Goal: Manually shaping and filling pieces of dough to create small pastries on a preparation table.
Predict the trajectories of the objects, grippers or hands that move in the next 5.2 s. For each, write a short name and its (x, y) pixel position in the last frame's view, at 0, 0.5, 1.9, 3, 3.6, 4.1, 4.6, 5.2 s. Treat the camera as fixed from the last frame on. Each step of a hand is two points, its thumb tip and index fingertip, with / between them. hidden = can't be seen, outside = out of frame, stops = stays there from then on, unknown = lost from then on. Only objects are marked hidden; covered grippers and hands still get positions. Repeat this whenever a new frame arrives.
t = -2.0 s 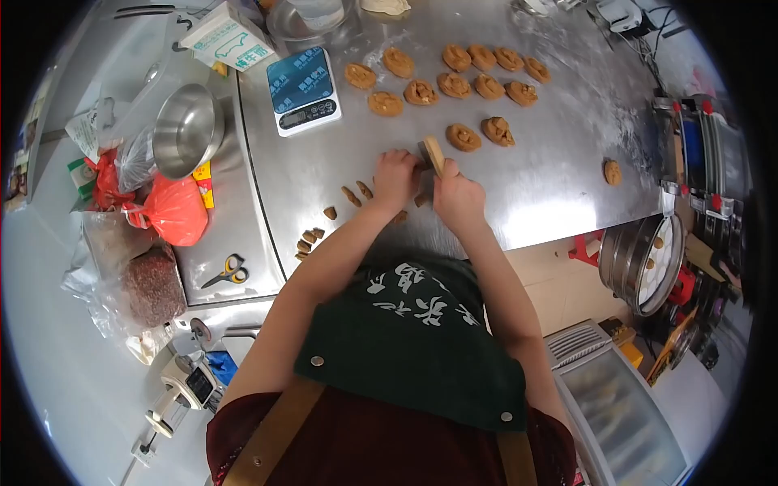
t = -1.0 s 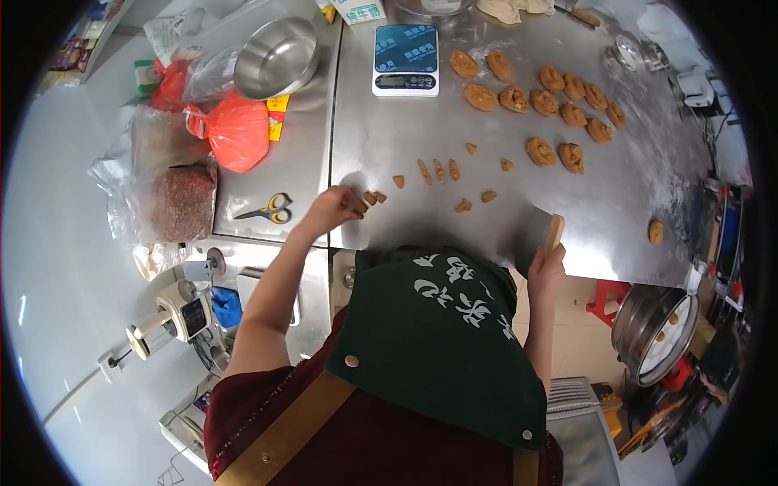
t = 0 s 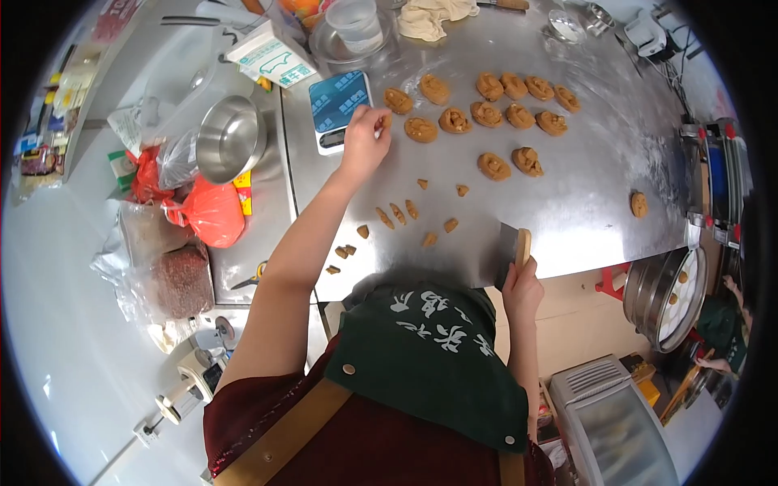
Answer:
left hand: (384, 129)/(388, 114) (383, 106)/(396, 95) (432, 97)/(438, 92) (402, 152)/(397, 146) (356, 236)/(351, 228) (413, 173)/(415, 170) (438, 123)/(446, 118) (421, 118)/(423, 113)

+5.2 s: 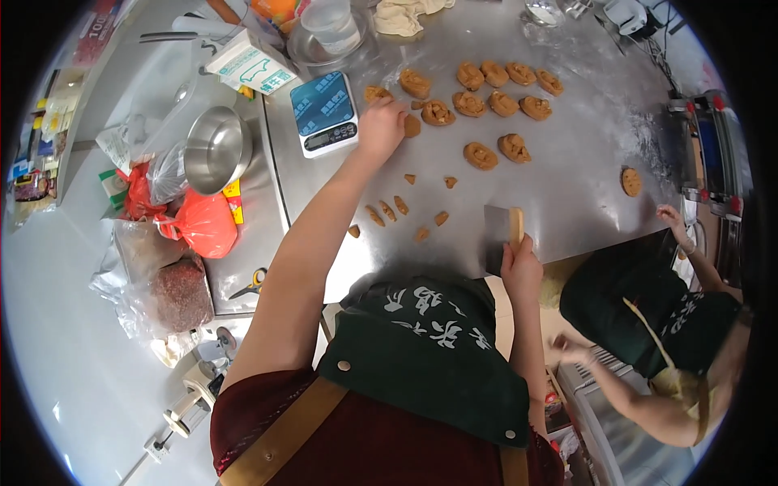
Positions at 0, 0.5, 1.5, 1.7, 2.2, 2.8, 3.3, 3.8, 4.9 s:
left hand: (404, 112)/(405, 107) (412, 104)/(412, 103) (402, 162)/(409, 155) (399, 207)/(403, 204) (394, 213)/(396, 211) (476, 158)/(484, 155) (435, 166)/(442, 160) (469, 189)/(470, 185) (425, 212)/(426, 209)

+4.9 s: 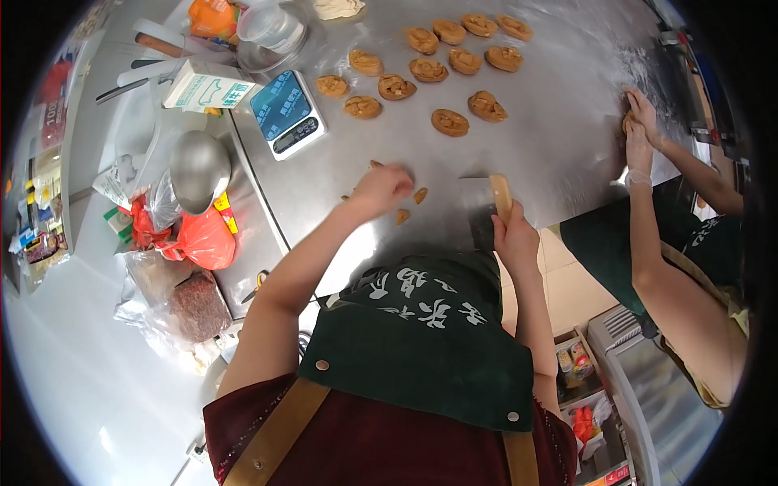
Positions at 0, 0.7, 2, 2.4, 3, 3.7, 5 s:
dough scraper with wooden handle: (486, 208) (480, 210) (480, 209) (478, 210) (480, 209) (471, 209) (469, 207)
small dough bit: (421, 196) (414, 69) hidden hidden hidden hidden hidden
left hand: (405, 191)/(407, 187) (411, 76)/(407, 67) (394, 141)/(396, 137) (451, 38)/(452, 34) (412, 84)/(412, 85) (458, 81)/(463, 69) (354, 206)/(362, 202)

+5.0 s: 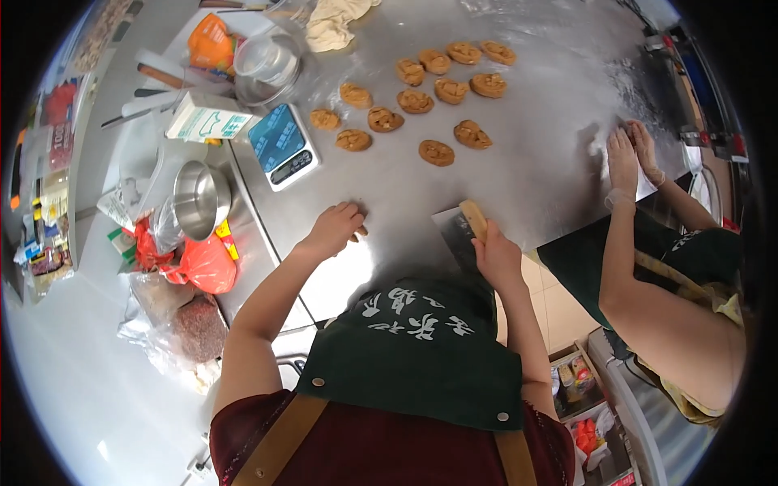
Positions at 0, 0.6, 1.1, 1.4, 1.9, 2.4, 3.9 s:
dough scraper with wooden handle: (461, 232) (459, 232) (459, 226) (454, 228) (476, 216) stops
thin dough strip: (362, 231) hidden hidden hidden (351, 233) (378, 195) hidden
thin dough strip: (354, 238) (356, 237) (491, 90) hidden hidden hidden hidden
left hand: (351, 233)/(358, 229) (355, 235)/(358, 231) (483, 94)/(488, 88) (478, 91)/(487, 89) (336, 240)/(346, 231) (371, 198)/(374, 192) (338, 249)/(338, 242)
right hand: (475, 240)/(487, 225) (473, 242)/(486, 225) (471, 242)/(484, 225) (464, 246)/(477, 226) (488, 218)/(499, 205) stops

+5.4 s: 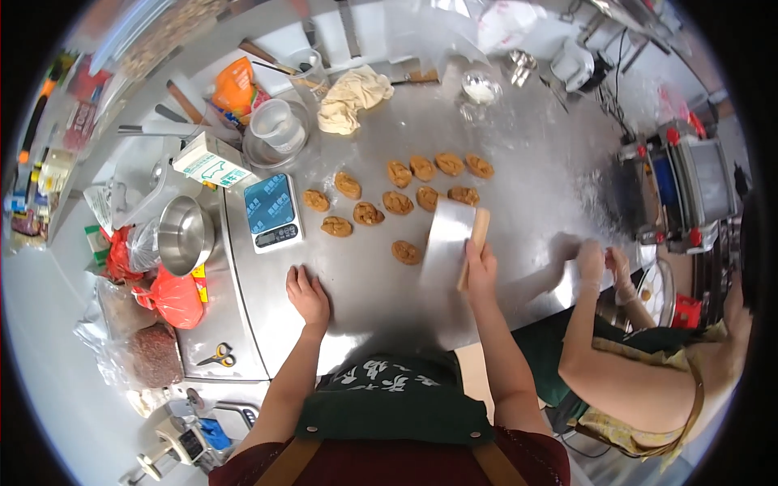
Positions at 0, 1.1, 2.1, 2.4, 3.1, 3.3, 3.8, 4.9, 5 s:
dough scraper with wooden handle: (455, 245) (422, 104) stops
oval brown dough portion: (316, 200) (313, 199) (336, 290) (352, 303) (352, 303) (352, 303) (352, 303) (277, 330) (277, 331)
left hand: (312, 280)/(303, 268) (330, 283)/(313, 268) (334, 277)/(318, 263) (329, 278)/(313, 263) (317, 293)/(302, 278) unknown
right hand: (468, 243)/(464, 243) (321, 201)/(320, 178) (347, 301)/(341, 280) (368, 290)/(368, 266) (485, 101)/(486, 99) (492, 95)/(494, 92) (452, 212)/(451, 210) (372, 298)/(368, 294) (380, 303)/(378, 299)

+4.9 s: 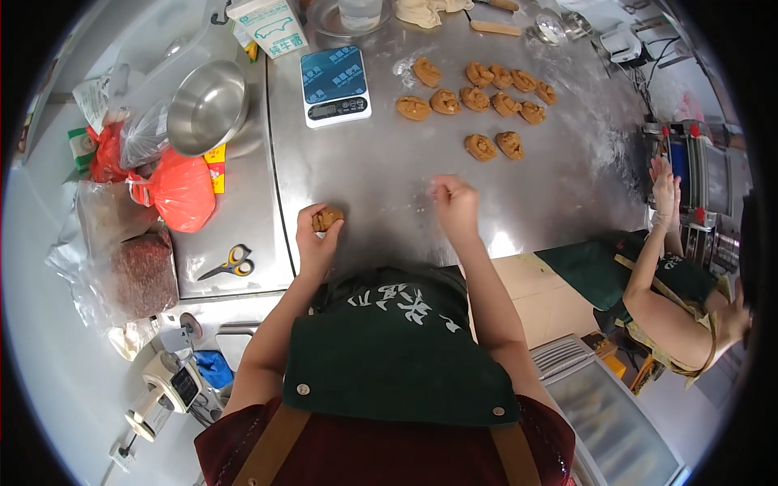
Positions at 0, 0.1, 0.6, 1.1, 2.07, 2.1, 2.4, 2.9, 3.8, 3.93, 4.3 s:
oval brown dough portion: (326, 219) (326, 220) (375, 211) (438, 185) (433, 176) (433, 175) (431, 176) (431, 179) (429, 183) (429, 183) (429, 206)
left hand: (339, 221)/(323, 206) (339, 222)/(323, 206) (381, 216)/(368, 198) (419, 209)/(420, 171) (412, 223)/(417, 187) (411, 223)/(415, 186) (413, 225)/(416, 186) (420, 213)/(423, 175) (413, 183)/(401, 170) (417, 186)/(404, 174) (421, 206)/(411, 192)
right hand: (439, 189)/(435, 184) (446, 196)/(443, 191) (448, 208)/(446, 201) (444, 221)/(444, 196) (426, 224)/(426, 190) (424, 225)/(425, 190) (420, 228)/(424, 188) (424, 224)/(428, 182) (440, 190)/(445, 180) (435, 190)/(441, 181) (434, 213)/(437, 204)

